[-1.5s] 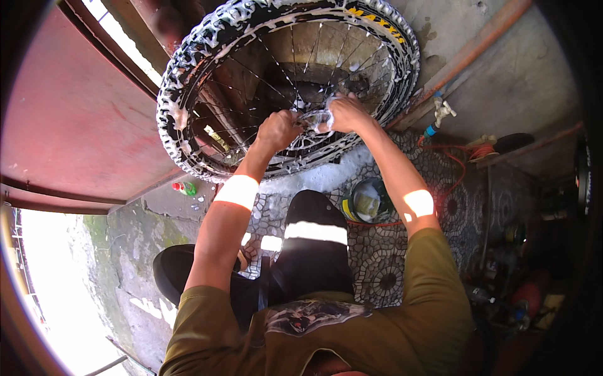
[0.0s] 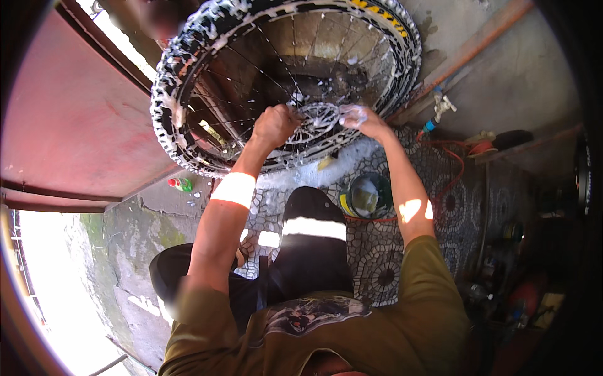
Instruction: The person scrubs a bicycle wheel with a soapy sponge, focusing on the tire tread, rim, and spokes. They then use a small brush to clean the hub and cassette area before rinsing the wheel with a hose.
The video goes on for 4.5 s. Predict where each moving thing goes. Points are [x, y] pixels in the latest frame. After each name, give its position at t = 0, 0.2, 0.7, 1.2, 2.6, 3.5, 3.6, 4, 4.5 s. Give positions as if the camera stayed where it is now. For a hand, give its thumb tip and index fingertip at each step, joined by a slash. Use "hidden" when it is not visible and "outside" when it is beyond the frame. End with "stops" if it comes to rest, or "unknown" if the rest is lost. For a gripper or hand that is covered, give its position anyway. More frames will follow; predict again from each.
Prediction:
soapy yellow sponge: [326, 164] [326, 164] [303, 190] [324, 179] [304, 99] [309, 110] [307, 111] [310, 109] [321, 110]
left hand: [299, 122]/[293, 118] [300, 122]/[294, 119] [291, 130]/[283, 122] [183, 134]/[152, 127] [296, 109]/[295, 100] [297, 121]/[295, 112] [297, 120]/[295, 114] [297, 125]/[296, 110] [301, 143]/[294, 120]
right hand: [343, 122]/[341, 117] [350, 145]/[351, 139] [312, 195]/[306, 187] [317, 195]/[312, 177] [318, 97]/[318, 86] [317, 120]/[309, 104] [316, 121]/[310, 105] [328, 115]/[328, 100] [332, 115]/[335, 105]

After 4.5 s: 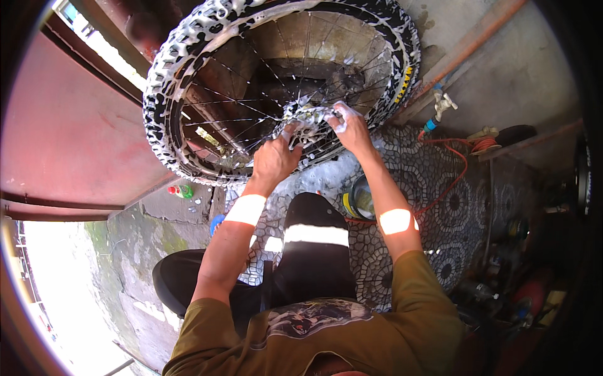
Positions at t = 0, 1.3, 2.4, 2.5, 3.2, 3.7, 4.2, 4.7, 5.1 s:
soapy yellow sponge: [316, 116] [313, 114] [316, 111] [315, 111] [307, 120] [310, 121] [330, 107] [308, 105] [333, 80]
left hand: [299, 148]/[290, 125] [307, 147]/[296, 124] [318, 143]/[303, 123] [316, 141]/[303, 123] [304, 144]/[291, 118] [301, 147]/[293, 121] [191, 110]/[172, 107] [180, 134]/[165, 122] [182, 113]/[153, 97]
right hand: [329, 118]/[333, 108] [326, 115]/[328, 104] [328, 113]/[332, 104] [328, 112]/[333, 102] [319, 135]/[317, 120] [315, 137]/[319, 123] [328, 104]/[330, 96] [299, 107]/[306, 108] [349, 78]/[344, 73]

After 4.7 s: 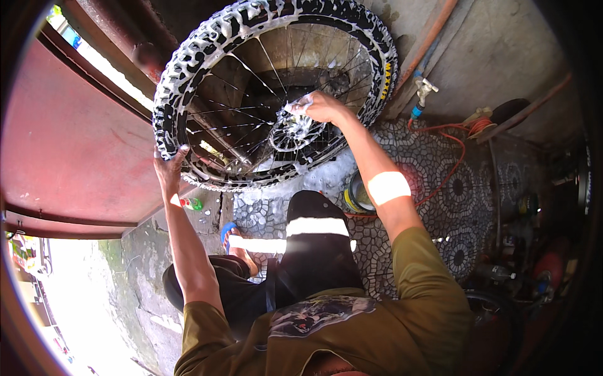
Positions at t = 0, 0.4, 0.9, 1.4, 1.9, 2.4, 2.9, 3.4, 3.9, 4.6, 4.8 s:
bicycle wheel with knobby tire: [277, 97] [273, 101] [263, 94] [279, 91] [287, 88] [279, 88] [284, 88] [286, 96] [276, 113] [271, 108] [276, 107]
soapy yellow sponge: [297, 109] [315, 83] [328, 92] [276, 114] [280, 119] [289, 117] [305, 105] [293, 90] [370, 170] [363, 173] [363, 173]
orange garden hose: [458, 166] [458, 166] [458, 166] [458, 166] [458, 166] [458, 166] [458, 166] [458, 166] [458, 166] [417, 195] [431, 192]
left hand: [185, 146]/[171, 137] [186, 125]/[159, 114] [276, 18]/outside [191, 93]/[148, 72] [199, 91]/[151, 79] [197, 88]/[152, 74] [200, 88]/[151, 78] [198, 90]/[152, 80] [176, 94]/[150, 77] [164, 124]/[143, 98] [146, 166]/[136, 152]
right hand: [289, 111]/[296, 113] [329, 78]/[324, 75] [342, 103]/[344, 93] [293, 109]/[277, 106] [292, 133]/[293, 120] [298, 140]/[304, 125] [313, 92]/[314, 85] [313, 87]/[312, 77] [384, 175]/[383, 166] [333, 231]/[339, 232] [358, 232]/[361, 231]

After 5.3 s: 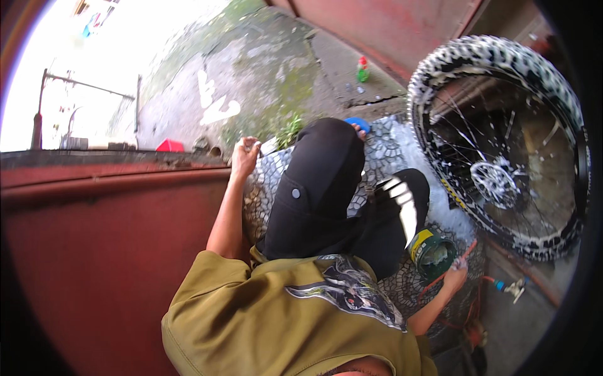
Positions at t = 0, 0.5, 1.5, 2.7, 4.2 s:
orange garden hose: [452, 268] [467, 316] [467, 316] [467, 316] [492, 265]
red scrub brush: hidden hidden hidden [519, 279] [445, 305]
small green bucket with yellow label: [432, 255] [431, 260] [415, 251] [433, 259] [433, 259]
left hand: [257, 144]/[253, 140] [248, 150]/[249, 149] [269, 100]/[270, 99] [269, 91]/[271, 89] [465, 220]/[460, 206]
right hand: [457, 261]/[463, 256] [420, 245]/[427, 239] [407, 248]/[409, 245] [530, 281]/[529, 277] [448, 292]/[448, 293]

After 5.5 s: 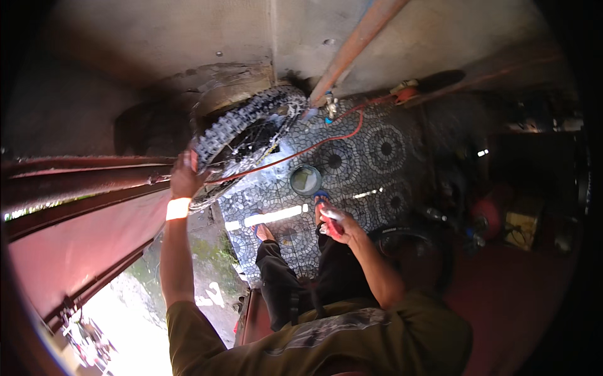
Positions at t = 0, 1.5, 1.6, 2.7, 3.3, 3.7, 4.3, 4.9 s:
bicycle wheel with knobby tire: [245, 143] [232, 177] [231, 178] [246, 165] [246, 181] [249, 177] stops
orange garden hose: [297, 153] [299, 202] [297, 203] [257, 216] [241, 203] [233, 195] [222, 196] [234, 195]
red scrub brush: [333, 224] [246, 213] [244, 216] [300, 168] [257, 116] [251, 142] [244, 135] [251, 114]
left hand: [207, 167]/[191, 143] [206, 183]/[194, 177] [206, 186]/[199, 181] [240, 188]/[235, 185] [242, 194]/[232, 178] [253, 183]/[235, 165] [257, 184]/[242, 164] [256, 180]/[242, 163]
right hand: [323, 206]/[322, 207] [240, 216]/[245, 206] [238, 220]/[243, 209] [289, 156]/[291, 154] [250, 124]/[252, 109] [256, 153]/[246, 130] [241, 144]/[245, 133] [238, 128]/[245, 117]

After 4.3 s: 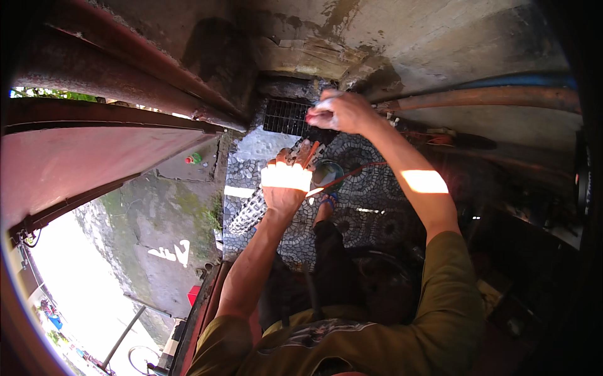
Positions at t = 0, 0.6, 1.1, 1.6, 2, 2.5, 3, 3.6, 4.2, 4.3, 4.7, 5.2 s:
bicycle wheel with knobby tire: [294, 160] [298, 157] [303, 144] [311, 150] [304, 151] [303, 153] [297, 155] [297, 155] [304, 149] [304, 150] [290, 164] [296, 161]
orange garden hose: [325, 186] [329, 188] [359, 175] [330, 195] [332, 192] [332, 192] [329, 188] [325, 189] [330, 190] [329, 193] [315, 206] [319, 205]
red scrub brush: [318, 116] [334, 98] [307, 138] [351, 102] [292, 104] [282, 99] [311, 112] [336, 107] [331, 105] [322, 104] [327, 99] [330, 102]
left hand: [308, 171]/[305, 145] [308, 166]/[303, 143] [302, 161]/[296, 136] [298, 167]/[303, 145] [305, 161]/[299, 143] [304, 155]/[299, 136] [297, 152]/[291, 133] [309, 161]/[301, 140] [307, 156]/[307, 134] [307, 157]/[309, 137] [268, 201]/[271, 184] [282, 200]/[269, 184]
right hand: [313, 124]/[317, 113] [317, 106]/[323, 98] [311, 135]/[322, 121] [335, 103]/[342, 97] [298, 111]/[296, 103] [276, 88]/[272, 91] [293, 99]/[297, 104] [333, 110]/[338, 98] [323, 113]/[330, 98] [319, 112]/[325, 95] [323, 107]/[328, 89] [319, 108]/[329, 95]

